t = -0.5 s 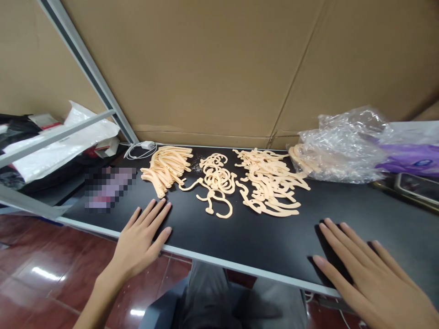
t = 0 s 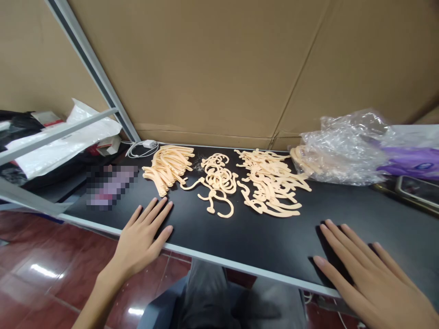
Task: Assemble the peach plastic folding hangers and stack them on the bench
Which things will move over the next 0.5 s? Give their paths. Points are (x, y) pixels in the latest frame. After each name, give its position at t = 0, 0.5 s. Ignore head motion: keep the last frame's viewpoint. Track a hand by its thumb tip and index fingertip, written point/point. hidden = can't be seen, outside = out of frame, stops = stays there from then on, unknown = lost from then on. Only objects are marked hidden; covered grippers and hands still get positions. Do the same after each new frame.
right hand: (331, 268)/(311, 237) (335, 273)/(312, 251)

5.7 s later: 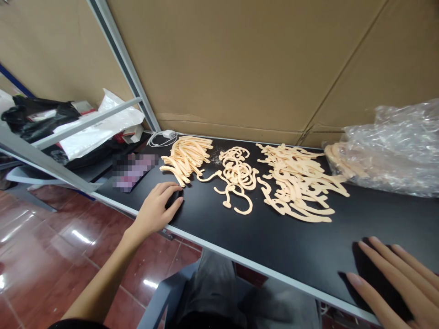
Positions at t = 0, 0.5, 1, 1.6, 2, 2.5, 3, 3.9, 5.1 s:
peach plastic hanger hook: (242, 198) (242, 198) (242, 198) (242, 198) (243, 199) (253, 211) (250, 192) (251, 159) (207, 125)
left hand: (182, 198)/(183, 190) (181, 198)/(183, 191) (192, 202)/(195, 205) (232, 157)/(234, 159) (243, 194)/(248, 194) (258, 224)/(257, 209) (255, 191)/(255, 191) (271, 165)/(278, 170) (218, 129)/(220, 130)

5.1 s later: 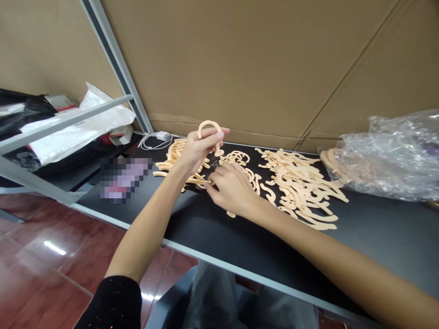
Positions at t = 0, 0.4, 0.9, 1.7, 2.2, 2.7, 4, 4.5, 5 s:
peach plastic hanger hook: (211, 129) (231, 142) (248, 160) (268, 188) (265, 170) (269, 176) (265, 190) (269, 200) (278, 210)
peach plastic hanger arm: (198, 181) (284, 185) (288, 183) (303, 218) (326, 229) (322, 224) (290, 211) (283, 212) (293, 216)
left hand: (227, 134)/(227, 136) (247, 148)/(246, 151) (267, 163)/(263, 164) (286, 204)/(287, 202) (288, 192)/(278, 187) (288, 198)/(283, 192) (271, 198)/(287, 199) (270, 205)/(289, 210) (267, 209)/(293, 215)
right hand: (207, 182)/(211, 186) (287, 186)/(290, 197) (321, 182)/(319, 192) (294, 217)/(299, 234) (288, 204)/(283, 213) (290, 196)/(281, 203) (290, 206)/(282, 214) (293, 217)/(291, 224) (295, 221)/(284, 223)

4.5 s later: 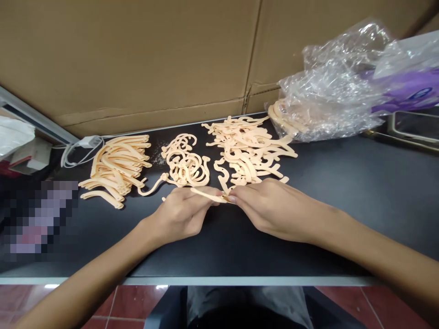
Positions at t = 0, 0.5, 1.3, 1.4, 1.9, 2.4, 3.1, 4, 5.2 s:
peach plastic hanger hook: (208, 195) (220, 202) (216, 174) (217, 174) (209, 158) (204, 173) (183, 141) (48, 97) (185, 133)
peach plastic hanger arm: (233, 197) (240, 202) (255, 212) (255, 212) (240, 204) (231, 213) (227, 191) (95, 155) (173, 168)
peach plastic hanger arm: (104, 195) (104, 195) (104, 195) (104, 195) (104, 195) (104, 195) (104, 195) (104, 195) (169, 251)
left hand: (211, 200)/(228, 201) (210, 205)/(233, 205) (219, 198)/(229, 195) (220, 199)/(229, 197) (217, 193)/(213, 190) (204, 173)/(204, 174) (191, 177)/(205, 177) (102, 130)/(112, 135) (186, 163)/(194, 165)
right hand: (243, 200)/(243, 207) (245, 204)/(237, 209) (233, 199)/(251, 216) (233, 200)/(251, 216) (239, 215)/(236, 210) (236, 217)/(236, 220) (228, 192)/(223, 189) (150, 212)/(152, 210) (175, 252)/(180, 252)

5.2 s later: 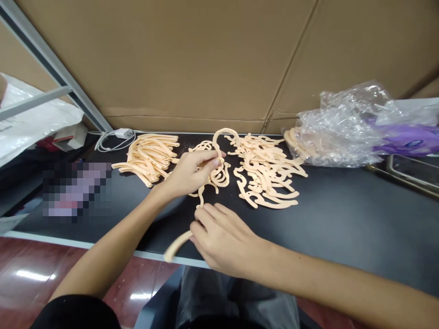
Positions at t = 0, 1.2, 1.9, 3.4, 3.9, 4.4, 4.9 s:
peach plastic hanger hook: (222, 138) (227, 156) (235, 152) (229, 177) (233, 188) (238, 204) (235, 183)
peach plastic hanger arm: (206, 164) (214, 177) (220, 183) hidden (236, 183) (241, 186) hidden
peach plastic hanger arm: (187, 237) (253, 185) (254, 186) (249, 183) (262, 186) stops
left hand: (220, 162)/(222, 165) (238, 182)/(236, 183) (239, 185)/(241, 189) (230, 183)/(238, 176) (227, 189)/(242, 185) (232, 193)/(247, 190) (232, 189)/(242, 184)
right hand: (197, 235)/(199, 237) (258, 185)/(253, 194) (253, 184)/(251, 195) (257, 179)/(252, 183) (257, 183)/(272, 197) stops

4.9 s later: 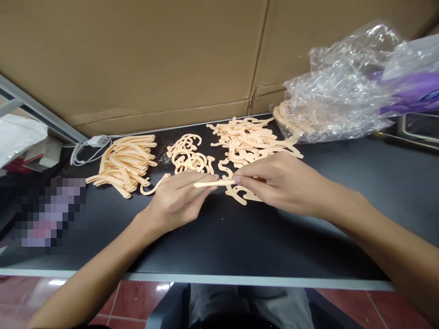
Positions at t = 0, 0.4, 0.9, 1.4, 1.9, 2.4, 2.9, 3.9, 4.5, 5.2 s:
peach plastic hanger hook: (213, 184) (214, 188) (227, 191) (218, 177) (210, 169) (211, 186) (199, 156) (208, 182) (215, 192) (220, 207)
peach plastic hanger arm: hidden hidden hidden (210, 183) (209, 178) (211, 179) (212, 180) hidden hidden (219, 198)
peach plastic hanger arm: (248, 179) (246, 184) (249, 191) (250, 181) (243, 181) (235, 182) (237, 179) (232, 188) (229, 190) (229, 199)
left hand: (211, 191)/(219, 186) (212, 196)/(223, 193) (218, 202)/(223, 203) (215, 194)/(221, 192) (213, 188)/(218, 187) (210, 189)/(221, 186) (212, 185)/(216, 182) (212, 197)/(222, 197) (211, 195)/(225, 190) (212, 203)/(231, 198)
right hand: (237, 179)/(256, 194) (239, 184)/(259, 198) (237, 191)/(252, 204) (237, 182)/(248, 196) (233, 182)/(247, 199) (235, 183)/(238, 194) (235, 181)/(238, 194) (244, 190)/(248, 199) (242, 191)/(244, 199) (242, 197)/(248, 208)

